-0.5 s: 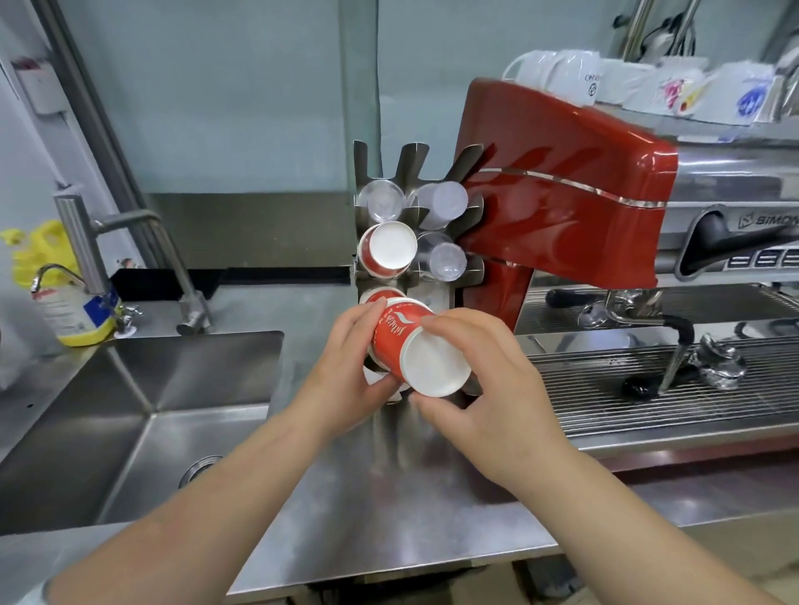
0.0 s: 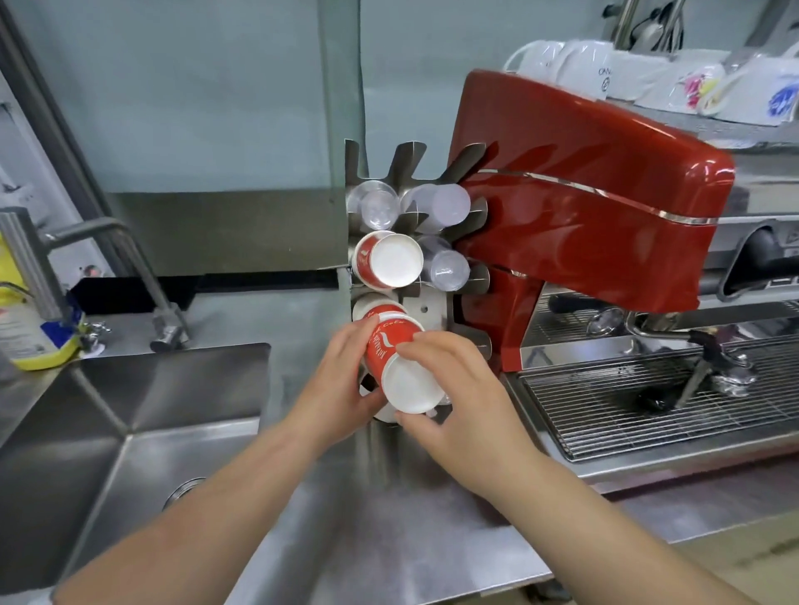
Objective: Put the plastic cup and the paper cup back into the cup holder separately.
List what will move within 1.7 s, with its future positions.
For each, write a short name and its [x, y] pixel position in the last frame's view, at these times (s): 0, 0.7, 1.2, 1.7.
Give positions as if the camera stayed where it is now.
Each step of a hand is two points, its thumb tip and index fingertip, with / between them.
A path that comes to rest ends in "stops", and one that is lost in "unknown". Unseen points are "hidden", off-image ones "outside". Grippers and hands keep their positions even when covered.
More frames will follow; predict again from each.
stack of red and white paper cups: [401, 359] [390, 345] stops
left hand: [396, 387]/[376, 315] [390, 368]/[375, 306] [389, 366]/[385, 305] [384, 374]/[385, 306]
right hand: [400, 403]/[401, 343] [385, 379]/[383, 324] [390, 377]/[382, 321] [386, 388]/[381, 328]

